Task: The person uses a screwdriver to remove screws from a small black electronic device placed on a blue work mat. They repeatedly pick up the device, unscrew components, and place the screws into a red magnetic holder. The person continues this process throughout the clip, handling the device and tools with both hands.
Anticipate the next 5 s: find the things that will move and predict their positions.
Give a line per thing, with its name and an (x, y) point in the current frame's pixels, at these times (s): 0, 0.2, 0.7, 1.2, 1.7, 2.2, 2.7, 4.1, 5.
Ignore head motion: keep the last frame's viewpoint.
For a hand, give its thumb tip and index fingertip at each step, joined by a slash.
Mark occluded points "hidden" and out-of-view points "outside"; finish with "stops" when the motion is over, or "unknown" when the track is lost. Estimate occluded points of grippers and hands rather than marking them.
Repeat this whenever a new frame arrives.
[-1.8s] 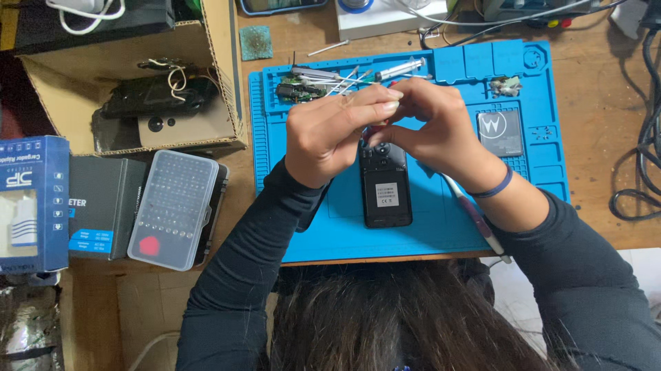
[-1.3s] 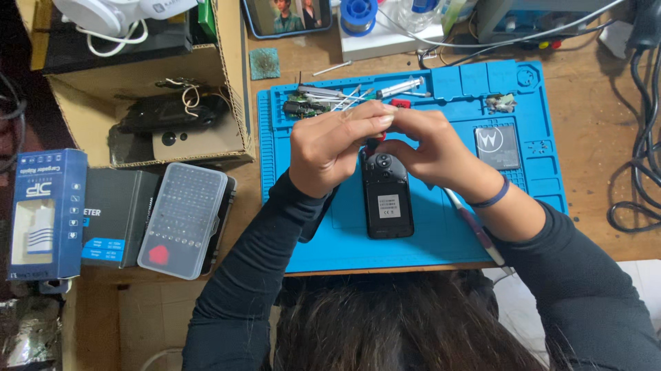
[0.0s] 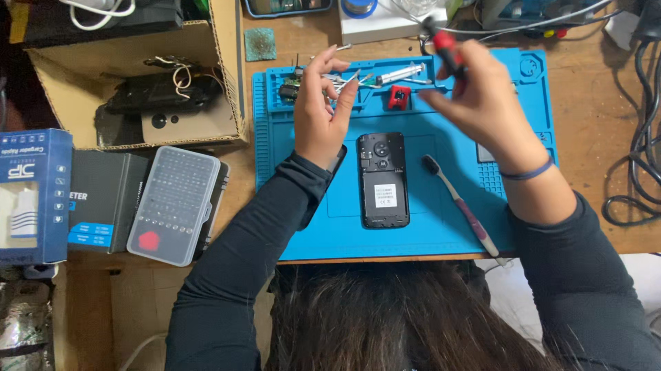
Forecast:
red and black precision screwdriver: (446, 52) (413, 83) (433, 66) (386, 97) (436, 58) (438, 69) (432, 72) stops
small red magnetizer block: (399, 98) (399, 98) (399, 100) (399, 86) (398, 70) (407, 80) (395, 91) (395, 97) (398, 98)
left hand: (351, 84)/(334, 51) (350, 81)/(332, 50) (354, 81)/(340, 53) (358, 83)/(343, 53) (354, 80)/(354, 66) (376, 110)/(393, 106) (379, 119)/(389, 115) (379, 108)/(380, 112) (376, 112)/(387, 114)
right hand: (424, 95)/(441, 71) (413, 117)/(417, 93) (409, 94)/(431, 91) (393, 117)/(379, 92) (398, 88)/(422, 79) (421, 96)/(432, 83) (411, 107)/(425, 92) (403, 108)/(418, 95) (403, 104)/(422, 96)

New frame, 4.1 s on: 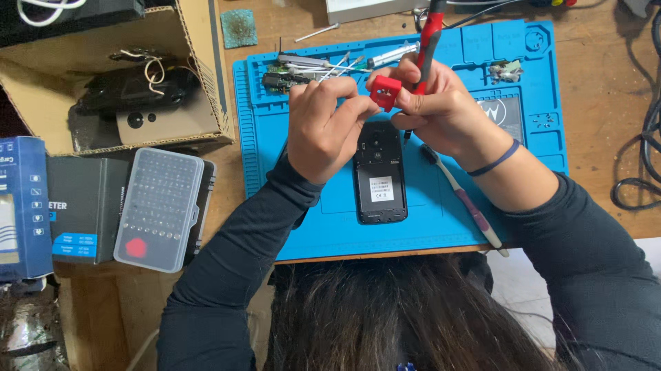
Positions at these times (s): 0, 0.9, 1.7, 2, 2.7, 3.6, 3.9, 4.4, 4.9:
red and black precision screwdriver: (426, 57) (428, 55) (426, 55) (424, 56) (433, 38) (433, 47) (448, 40) (520, 110) (485, 138)
small red magnetizer block: (384, 93) (386, 92) (384, 93) (382, 92) (397, 74) stops
left hand: (370, 99)/(371, 104) (366, 104)/(378, 107) (368, 104)/(378, 107) (380, 103)/(374, 105) (359, 93)/(352, 93) (319, 72)/(328, 77) (327, 80)/(336, 82) (359, 97)/(368, 104) (360, 105)/(368, 112)
right hand: (396, 99)/(413, 83) (397, 94)/(417, 83) (395, 95)/(416, 86) (392, 91)/(415, 87) (402, 66)/(420, 67) (400, 77)/(413, 76) (416, 69)/(418, 37) (509, 126)/(493, 90) (481, 158)/(509, 130)

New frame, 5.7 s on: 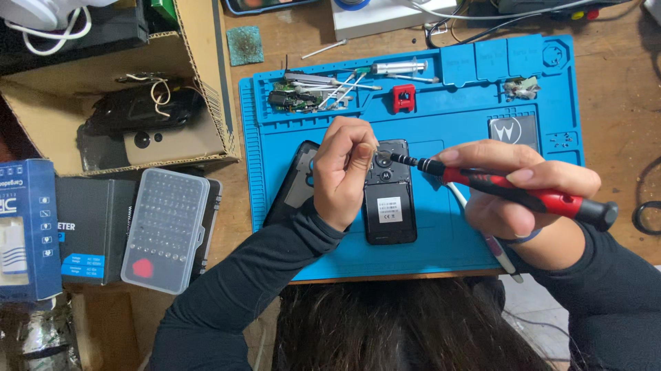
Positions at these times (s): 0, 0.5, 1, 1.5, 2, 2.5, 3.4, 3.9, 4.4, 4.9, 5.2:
red and black precision screwdriver: (501, 185) (500, 182) (502, 183) (502, 182) (501, 179) (505, 173) (448, 120) (422, 137) (416, 139) (403, 136) (397, 150)
black phone with back removed: (388, 193) (388, 193) (388, 193) (388, 193) (388, 193) (388, 193) (394, 210) stops
left hand: (367, 145)/(375, 149) (369, 145)/(377, 149) (369, 147)/(377, 150) (371, 145)/(377, 150) (369, 142)/(378, 147) (342, 126)/(368, 127) (364, 151)/(370, 163) (356, 124)/(356, 137) (355, 126)/(359, 139) (389, 166)/(411, 117) (396, 151)/(413, 138)
right hand: (522, 228)/(527, 179) (523, 222)/(524, 172) (527, 223)/(526, 172) (526, 220)/(525, 172) (523, 217)/(525, 167) (521, 206)/(514, 155) (434, 141)/(423, 115) (410, 157)/(397, 138) (404, 159)/(393, 141) (389, 157)/(399, 141) (399, 164)/(390, 136)

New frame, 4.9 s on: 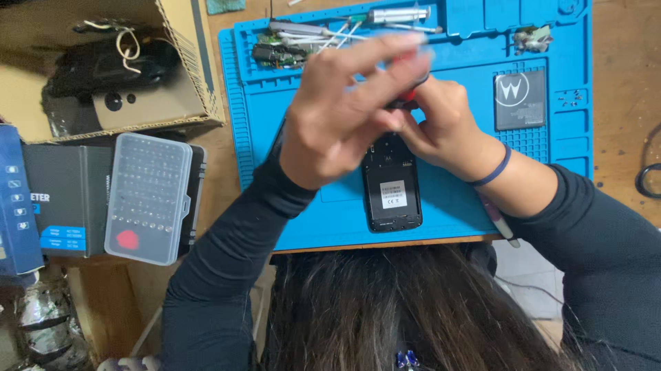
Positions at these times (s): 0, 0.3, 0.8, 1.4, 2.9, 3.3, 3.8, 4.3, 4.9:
red and black precision screwdriver: (407, 91) (401, 107) (389, 136) (388, 125) (382, 134) (385, 132) (388, 130) (387, 135) (387, 142)
left hand: (393, 121)/(419, 63) (402, 103)/(422, 87) (418, 110)/(430, 108) (408, 106)/(424, 111) (403, 117)/(419, 108) (401, 123)/(424, 113) (388, 105)/(416, 109) (406, 135)/(433, 122) (391, 121)/(425, 127)
right hand: (390, 117)/(401, 100) (401, 123)/(392, 92) (387, 123)/(389, 110) (381, 135)/(408, 69) (376, 132)/(409, 93) (377, 131)/(403, 87) (400, 110)/(395, 58) (391, 145)/(419, 94) (402, 126)/(395, 99)

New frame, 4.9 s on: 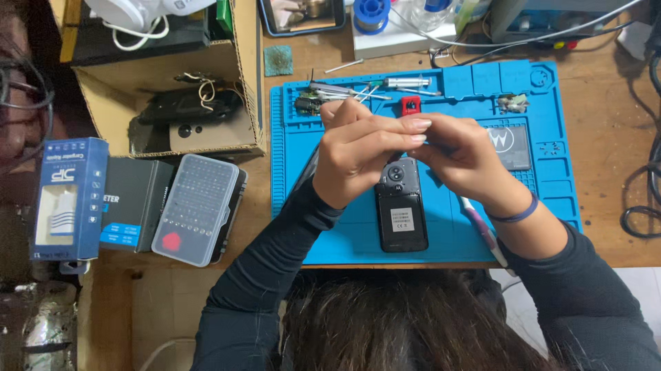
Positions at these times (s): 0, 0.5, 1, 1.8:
red and black precision screwdriver: (396, 157) (396, 156) (395, 156) (413, 134)
left hand: (398, 137)/(423, 140) (406, 135)/(425, 145) (410, 144)/(424, 142) (409, 145)/(422, 122)
right hand: (408, 148)/(402, 128) (399, 150)/(402, 133) (389, 155)/(413, 132) (395, 144)/(413, 122)

